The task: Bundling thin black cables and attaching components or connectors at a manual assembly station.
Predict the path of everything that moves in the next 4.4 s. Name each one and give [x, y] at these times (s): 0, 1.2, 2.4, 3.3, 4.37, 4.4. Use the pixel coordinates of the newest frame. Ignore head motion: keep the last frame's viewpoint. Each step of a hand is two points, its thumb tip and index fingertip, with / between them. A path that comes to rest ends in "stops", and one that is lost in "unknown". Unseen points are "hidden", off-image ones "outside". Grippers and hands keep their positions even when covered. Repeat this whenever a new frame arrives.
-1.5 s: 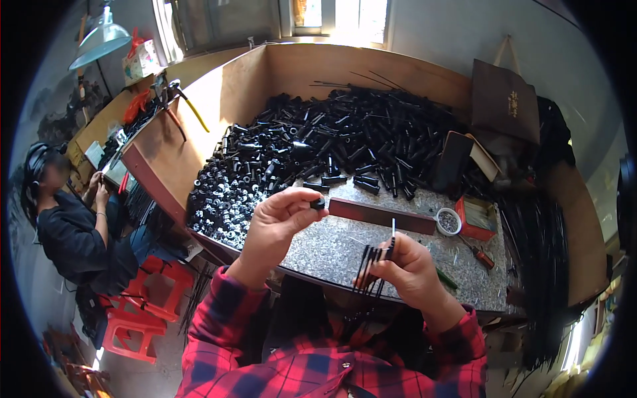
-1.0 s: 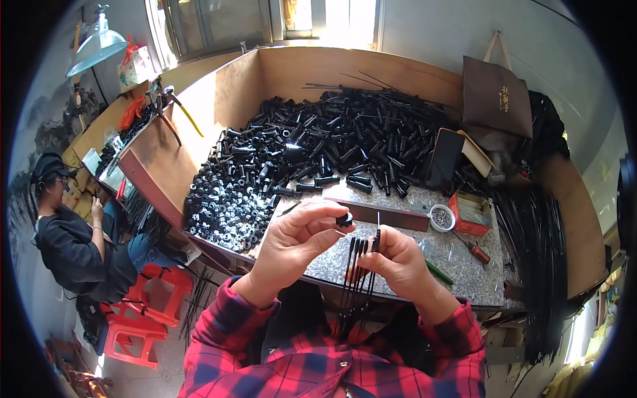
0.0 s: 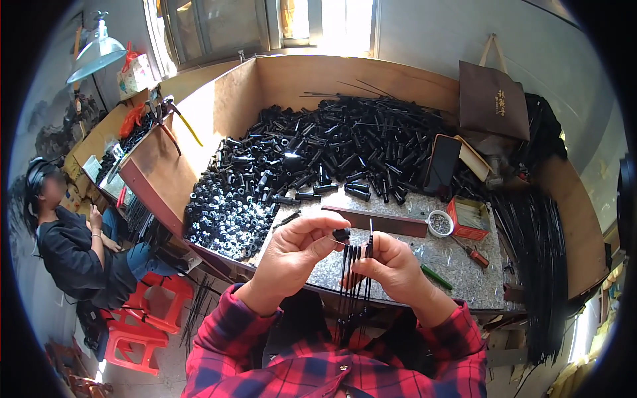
black umbrella rib bundle: [355, 284] [348, 288] [346, 294] [347, 294] [342, 309] [342, 311]
small black plastic notched cap: [341, 235] [347, 250] [363, 248] [344, 253] [338, 274] [339, 276]
left hand: [331, 242]/[338, 220] [337, 259]/[348, 241] [351, 251]/[364, 235] [334, 258]/[344, 245] [333, 281]/[348, 264] [332, 283]/[347, 265]
right hand: [356, 263]/[357, 260] [352, 269]/[341, 259] [359, 267]/[349, 253] [344, 277]/[340, 271] [343, 296]/[332, 285] [342, 299]/[331, 287]

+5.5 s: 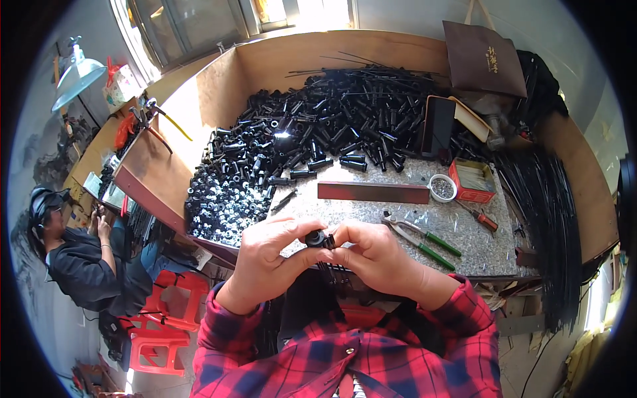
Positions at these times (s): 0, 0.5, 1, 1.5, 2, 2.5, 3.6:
black umbrella rib bundle: [331, 265] [302, 259] [288, 256] [313, 249] [305, 252] [310, 258] [312, 277]
small black plastic notched cap: [316, 239] [296, 244] [285, 245] [312, 238] [303, 243] [309, 249] [307, 273]
green-handled pliers: [420, 240] [420, 240] [420, 240] [416, 236] [416, 233] [418, 238] [366, 271]
left hand: [325, 252]/[319, 225] [315, 241]/[303, 235] [301, 241]/[284, 229] [326, 238]/[321, 238] [318, 242]/[312, 243] [327, 248]/[315, 246] [343, 286]/[326, 255]
right hand: [330, 253]/[335, 250] [314, 255]/[319, 247] [366, 255]/[376, 246] [425, 245]/[434, 237] [425, 243]/[435, 239] [421, 249]/[429, 248] [392, 276]/[410, 269]

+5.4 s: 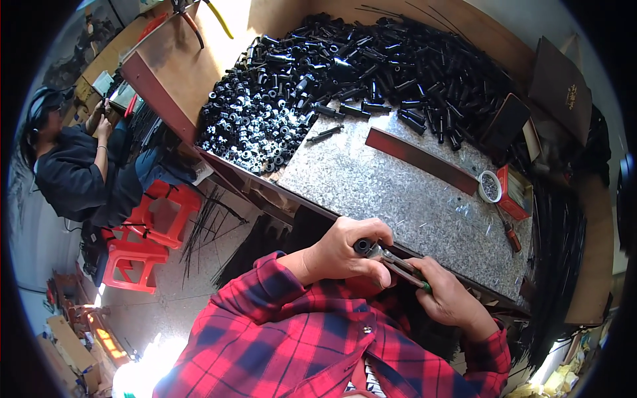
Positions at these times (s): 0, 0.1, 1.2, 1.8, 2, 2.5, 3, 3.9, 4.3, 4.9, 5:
black umbrella rib bundle: [364, 252] [363, 251] [339, 246] [333, 248] [347, 247] [364, 242] [379, 257] [393, 258] [390, 258] [372, 249] [373, 249]
small black plastic notched cap: [362, 246] [361, 245] [337, 240] [333, 242] [347, 242] [364, 235] [379, 252] [375, 248] [373, 246] [369, 242] [370, 241]
green-handled pliers: [401, 267] [400, 266] [499, 174] [475, 168] [488, 177] [496, 168] [455, 219] [449, 219] [451, 219] [425, 245] [425, 245]
left hand: [383, 294]/[387, 242] [384, 292]/[387, 240] [376, 273]/[365, 212] [372, 278]/[361, 210] [386, 274]/[372, 208] [399, 268]/[386, 207] [406, 286]/[406, 216] [403, 282]/[402, 224] [403, 278]/[396, 215] [398, 270]/[392, 209] [397, 270]/[392, 210]
right hand: [423, 289]/[410, 262] [423, 288]/[410, 263] [501, 200]/[505, 195] [490, 185]/[493, 181] [493, 188]/[494, 180] [492, 184]/[492, 186] [419, 228]/[420, 225] [408, 227]/[412, 230] [407, 230]/[411, 230] [387, 254]/[392, 248] [387, 253]/[392, 247]

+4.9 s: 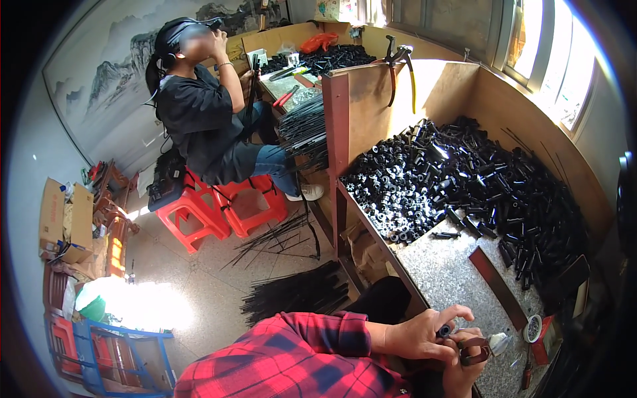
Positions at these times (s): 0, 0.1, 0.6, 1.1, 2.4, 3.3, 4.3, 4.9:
black umbrella rib bundle: [443, 336] [443, 336] [443, 336] [443, 338] [418, 305] [428, 323] [424, 317] [422, 323]
small black plastic notched cap: [444, 330] [444, 330] [444, 331] [444, 333] [420, 300] [430, 319] [425, 311] [424, 318]
green-handled pliers: [476, 349] [476, 349] [475, 347] [475, 347] [440, 355] [438, 354] [426, 355] [415, 355]
left hand: [451, 359]/[471, 314] [450, 359]/[470, 315] [450, 362]/[470, 316] [451, 364]/[470, 317] [434, 340]/[447, 285] [446, 352]/[454, 311] [436, 352]/[452, 304] [437, 342]/[455, 311]
right hand: [447, 345]/[453, 342] [447, 345]/[454, 342] [448, 343]/[454, 340] [447, 343]/[453, 342] [457, 366]/[473, 338] [468, 373]/[478, 340] [461, 376]/[476, 343] [448, 380]/[463, 346]

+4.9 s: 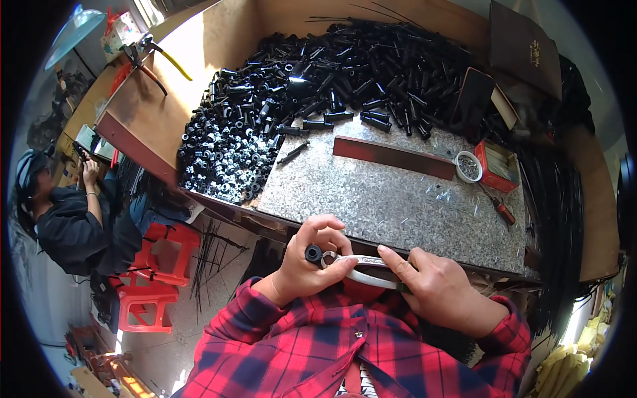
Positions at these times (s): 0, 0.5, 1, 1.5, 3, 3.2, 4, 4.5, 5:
black umbrella rib bundle: [316, 260] [144, 265] [134, 278] hidden hidden hidden hidden hidden hidden
small black plastic notched cap: [313, 254] [42, 269] [49, 281] hidden hidden hidden hidden hidden hidden
green-handled pliers: [372, 271] [414, 214] [413, 205] [400, 205] [424, 216] stops
black umbrella rib bundle: hidden hidden hidden hidden hidden hidden [550, 229] [583, 192] [584, 137]
left hand: [352, 264]/[340, 224] [43, 295]/[36, 239] [46, 295]/[47, 267] [230, 242]/[221, 231] [301, 259]/[301, 246] [304, 260]/[304, 246] [306, 261]/[304, 246] [310, 264]/[308, 248] [318, 268]/[317, 250]
right hand: [405, 286]/[385, 248] [422, 238]/[428, 200] [428, 223]/[425, 193] [410, 222]/[400, 189] [541, 234]/[548, 236] [538, 233]/[545, 238] [551, 232]/[552, 242] [578, 198]/[583, 206] [586, 153]/[580, 163]

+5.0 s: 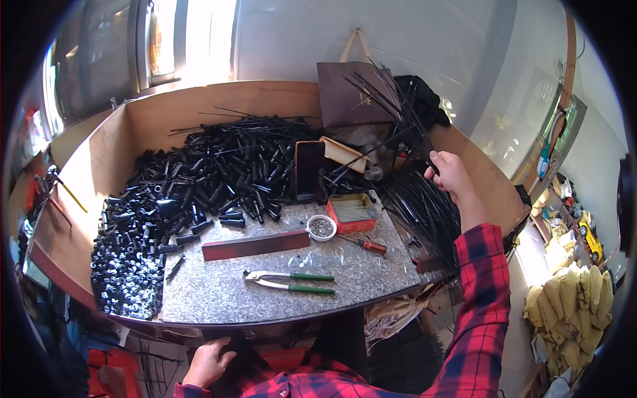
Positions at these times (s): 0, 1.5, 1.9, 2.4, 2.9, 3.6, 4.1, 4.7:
black umbrella rib bundle: [423, 141] [215, 252] [205, 276] [192, 278] [197, 243] [173, 253] [146, 260] [144, 262]
left hand: [233, 355]/[227, 340] [71, 306]/[96, 232] [62, 313]/[82, 235] [49, 328]/[58, 242] [116, 275]/[100, 262] [228, 283]/[169, 240] [140, 242]/[135, 230] [146, 238]/[145, 227]
right hand: [430, 153]/[427, 165] [261, 241]/[270, 260] [257, 259]/[269, 276] [261, 258]/[273, 276] [256, 246]/[266, 257] [213, 274]/[212, 257] [244, 315]/[221, 286] [266, 309]/[241, 284]

